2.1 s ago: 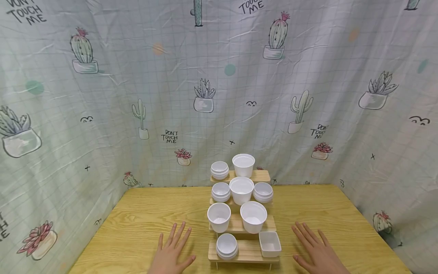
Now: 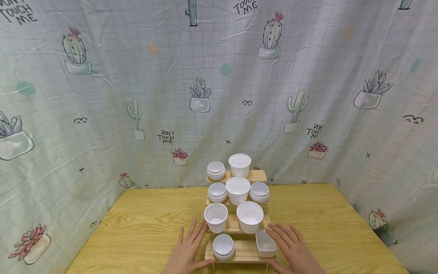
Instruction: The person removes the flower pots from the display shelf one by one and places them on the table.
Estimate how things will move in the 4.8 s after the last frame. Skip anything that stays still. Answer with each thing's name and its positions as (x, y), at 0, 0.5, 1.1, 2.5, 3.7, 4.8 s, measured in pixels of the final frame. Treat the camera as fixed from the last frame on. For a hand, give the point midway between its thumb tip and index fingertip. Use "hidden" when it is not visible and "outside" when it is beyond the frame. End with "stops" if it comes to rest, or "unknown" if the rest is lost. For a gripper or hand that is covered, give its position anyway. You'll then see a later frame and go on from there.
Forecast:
small white square pot: (266, 244) (266, 244) (265, 244) (268, 244) (282, 242) (295, 224)
right hand: (264, 246) (259, 247) (256, 247) (257, 244) (273, 241) (287, 224)

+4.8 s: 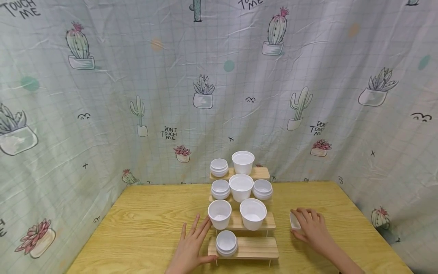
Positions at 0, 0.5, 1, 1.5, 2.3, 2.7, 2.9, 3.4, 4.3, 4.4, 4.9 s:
small white square pot: (298, 221) (294, 211) (293, 205) (289, 200) stops
right hand: (290, 221) (288, 212) (286, 205) (282, 200) (281, 195) (281, 195) (282, 195) (282, 195) (284, 201) (284, 203) (284, 215)

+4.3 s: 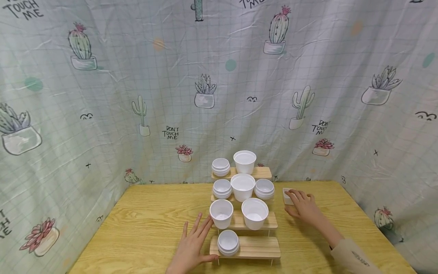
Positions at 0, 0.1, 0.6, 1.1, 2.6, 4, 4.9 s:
small white rounded pot: (229, 243) (229, 243) (229, 243) (229, 243) (229, 243) (228, 244) (235, 250)
right hand: (285, 201) (286, 203) (285, 215) (280, 227) (229, 249) (221, 255) (227, 259)

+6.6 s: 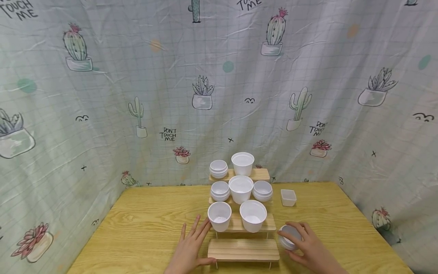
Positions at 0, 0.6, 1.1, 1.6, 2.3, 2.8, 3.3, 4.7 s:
small white rounded pot: (289, 237) (301, 226) (305, 216) (308, 203) (308, 198) (305, 197) stops
right hand: (278, 243) (292, 226) (299, 216) (302, 204) (302, 198) (300, 196) stops

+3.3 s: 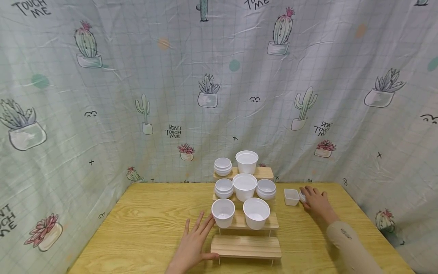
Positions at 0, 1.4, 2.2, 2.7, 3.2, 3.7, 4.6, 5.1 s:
right hand: (302, 196) (300, 196) (297, 204) (288, 211) (273, 212) (257, 215) (245, 216) (244, 217)

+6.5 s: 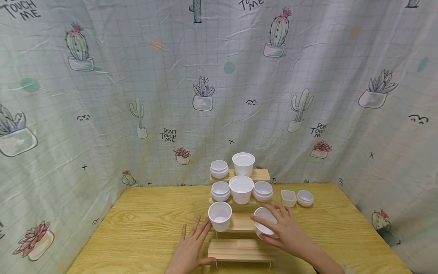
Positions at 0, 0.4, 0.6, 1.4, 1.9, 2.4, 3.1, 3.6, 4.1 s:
large white tapered pot: (266, 222) (275, 223) (279, 223) (293, 220) (309, 215) (322, 212) (328, 205) (327, 200) (328, 195)
right hand: (254, 228) (261, 229) (265, 228) (281, 222) (297, 215) (311, 212) (318, 204) (319, 197) (320, 192)

